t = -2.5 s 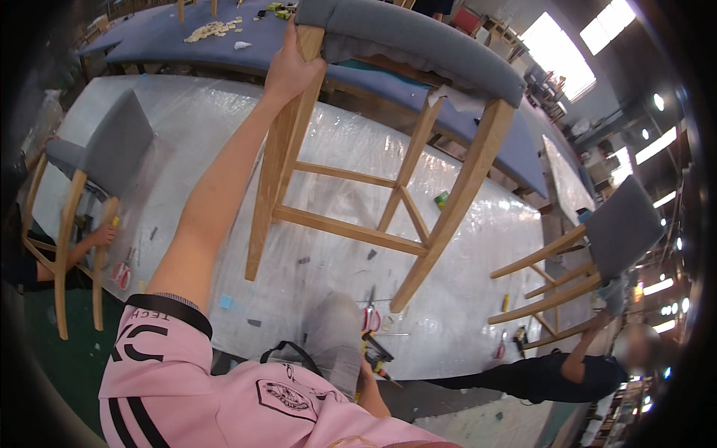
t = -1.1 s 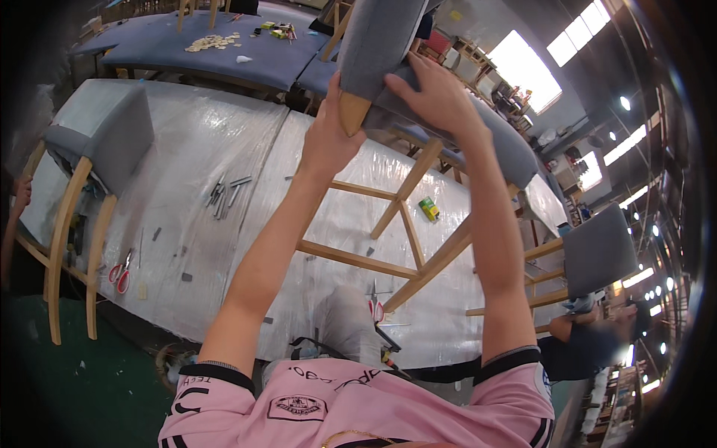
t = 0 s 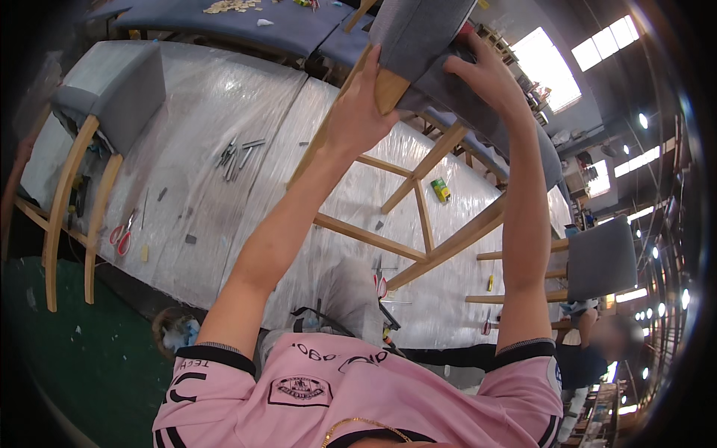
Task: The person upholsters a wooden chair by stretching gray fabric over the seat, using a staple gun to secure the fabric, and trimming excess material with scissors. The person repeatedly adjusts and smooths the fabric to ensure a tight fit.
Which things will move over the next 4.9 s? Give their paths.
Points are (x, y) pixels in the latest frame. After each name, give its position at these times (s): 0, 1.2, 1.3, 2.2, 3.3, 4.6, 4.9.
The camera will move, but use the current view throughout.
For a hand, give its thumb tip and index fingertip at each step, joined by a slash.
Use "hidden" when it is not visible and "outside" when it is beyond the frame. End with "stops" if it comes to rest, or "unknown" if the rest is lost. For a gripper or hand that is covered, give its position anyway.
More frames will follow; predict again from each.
wooden chair with gray upholstery: (448, 112) (467, 140) (480, 139) (517, 159) (486, 151) (463, 144) (432, 118)
left hand: (391, 110)/(373, 45) (428, 151)/(422, 77) (443, 146)/(445, 74) (510, 124)/(512, 85) (458, 42)/(448, 23) (355, 193)/(342, 143) (339, 132)/(293, 95)
right hand: (445, 61)/(454, 39) (541, 125)/(530, 113) (547, 128)/(537, 116) (569, 163)/(563, 157) (541, 159)/(539, 134) (545, 176)/(525, 177) (535, 167)/(513, 168)

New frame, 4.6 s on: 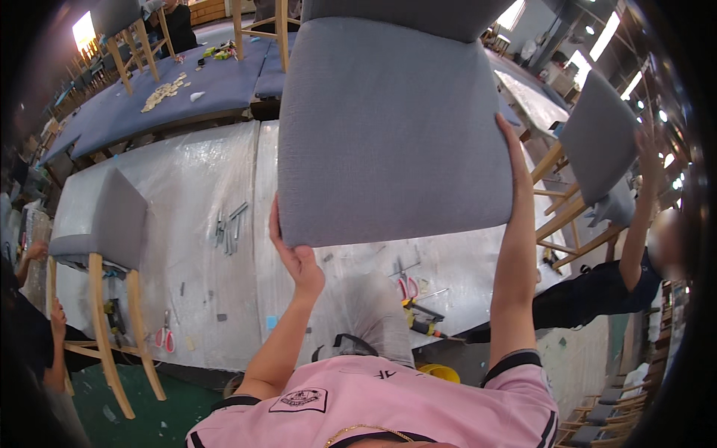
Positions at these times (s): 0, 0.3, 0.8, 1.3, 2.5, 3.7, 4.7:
wooden chair with gray upholstery: (392, 129) (353, 119) (329, 73) (350, 83) (344, 121) (325, 133) (325, 133)
left hand: (294, 243)/(271, 199) (244, 206)/(202, 191) (316, 69)/(318, 35) (362, 57)/(369, 36) (185, 108)/(197, 96) (442, 137)/(437, 125) (429, 182)/(439, 146)
right hand: (501, 110)/(487, 119) (477, 111)/(466, 119) (418, 94)/(439, 80) (411, 102)/(422, 96) (391, 201)/(411, 183) (418, 180)/(448, 156) (419, 341)/(423, 337)

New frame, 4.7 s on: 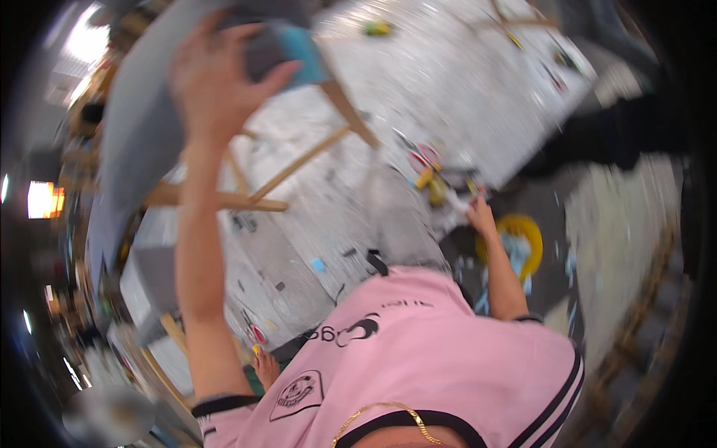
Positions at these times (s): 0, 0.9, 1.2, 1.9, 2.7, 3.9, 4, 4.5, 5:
red and white handled scissors: (418, 153) (418, 153) (418, 153) (420, 158) (385, 156) (330, 108) (330, 98) (324, 90) (351, 131)
strip of blue foam: hidden hidden hidden hidden hidden (295, 35) (295, 35) (295, 35) (312, 26)
left hand: (288, 58)/(259, 24) (277, 48)/(251, 13) (287, 53)/(256, 16) (274, 75)/(266, 20) (251, 53)/(251, 20) (257, 31)/(250, 16) (259, 30)/(254, 14) (239, 42)/(254, 17) (257, 46)/(263, 14)
right hand: (467, 209)/(469, 203) (481, 232)/(481, 227) (421, 170)/(419, 164) (421, 144)/(418, 150) (372, 165)/(374, 140) (307, 116)/(315, 85) (305, 107)/(314, 79) (303, 102)/(311, 80) (330, 137)/(335, 134)

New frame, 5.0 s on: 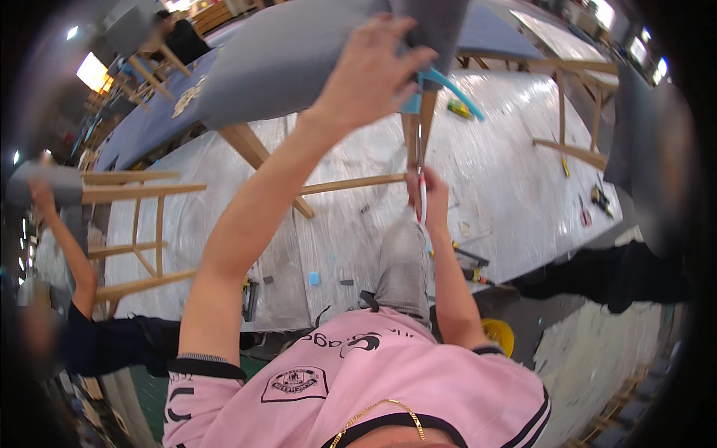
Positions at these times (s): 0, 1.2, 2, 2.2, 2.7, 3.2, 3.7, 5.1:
red and white handled scissors: (421, 179) (364, 228) (364, 228) (364, 228) (364, 228) (364, 228) (363, 230) (477, 202)
strip of blue foam: (453, 90) (468, 270) hidden hidden hidden hidden hidden hidden
left hand: (408, 77)/(428, 60) (380, 271)/(381, 264) (370, 278)/(370, 271) (360, 290)/(360, 285) (357, 255)/(357, 247) (413, 55)/(393, 24) (428, 63)/(403, 29) (402, 98)/(405, 76)
right hand: (402, 174)/(404, 175) (472, 268)/(474, 268) (422, 88)/(431, 76) (419, 75)/(424, 74) (439, 77)/(423, 91) (424, 111)/(404, 113) (366, 231)/(371, 227) (482, 190)/(477, 187)

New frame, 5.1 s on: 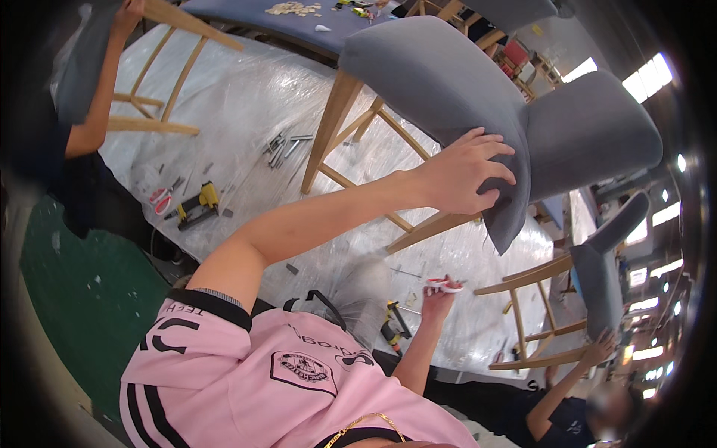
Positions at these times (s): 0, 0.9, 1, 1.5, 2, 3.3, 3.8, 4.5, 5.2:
red and white handled scissors: (445, 286) (451, 246) (443, 264) (428, 276) (449, 261) (472, 237) (470, 230) (474, 223) (450, 249)
left hand: (491, 191)/(505, 179) (389, 155)/(391, 136) (404, 191)/(409, 175) (438, 213)/(449, 188) (475, 166)/(456, 139) (472, 167)/(454, 171) (470, 165)/(444, 171) (471, 170)/(451, 173) (404, 193)/(401, 186)
right hand: (453, 280)/(449, 274) (461, 242)/(456, 230) (450, 260)/(441, 248) (431, 272)/(420, 259) (428, 253)/(435, 235) (461, 229)/(435, 217) (462, 221)/(431, 208) (458, 209)/(435, 202) (425, 241)/(421, 241)

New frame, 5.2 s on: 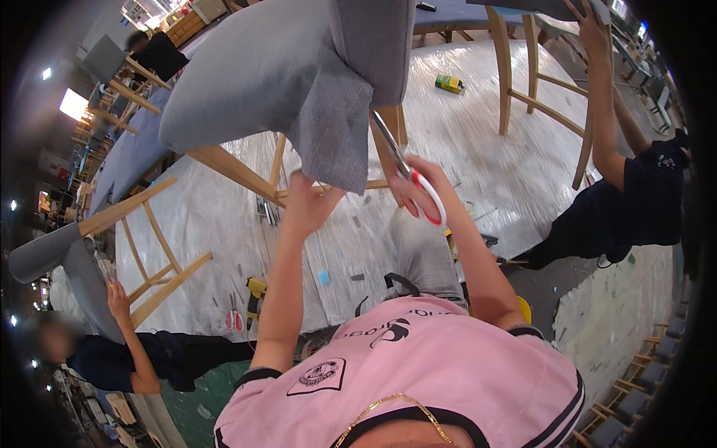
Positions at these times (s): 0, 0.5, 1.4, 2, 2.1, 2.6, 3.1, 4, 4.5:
red and white handled scissors: (408, 174) (445, 211) (421, 195) (409, 168) (407, 176) (409, 170) (407, 159) (435, 218) (440, 194)
left hand: (333, 168)/(329, 163) (385, 42)/(378, 30) (410, 126)/(415, 98) (429, 136)/(425, 120) (430, 137)/(425, 121) (436, 138)/(438, 120) (438, 142)/(440, 125) (349, 141)/(344, 123) (398, 105)/(384, 104)
right hand: (392, 182)/(393, 182) (433, 209)/(431, 207) (399, 213)/(412, 177) (382, 183)/(402, 140) (379, 188)/(401, 140) (389, 173)/(396, 160) (388, 153)/(390, 142) (421, 214)/(416, 212) (431, 189)/(417, 185)

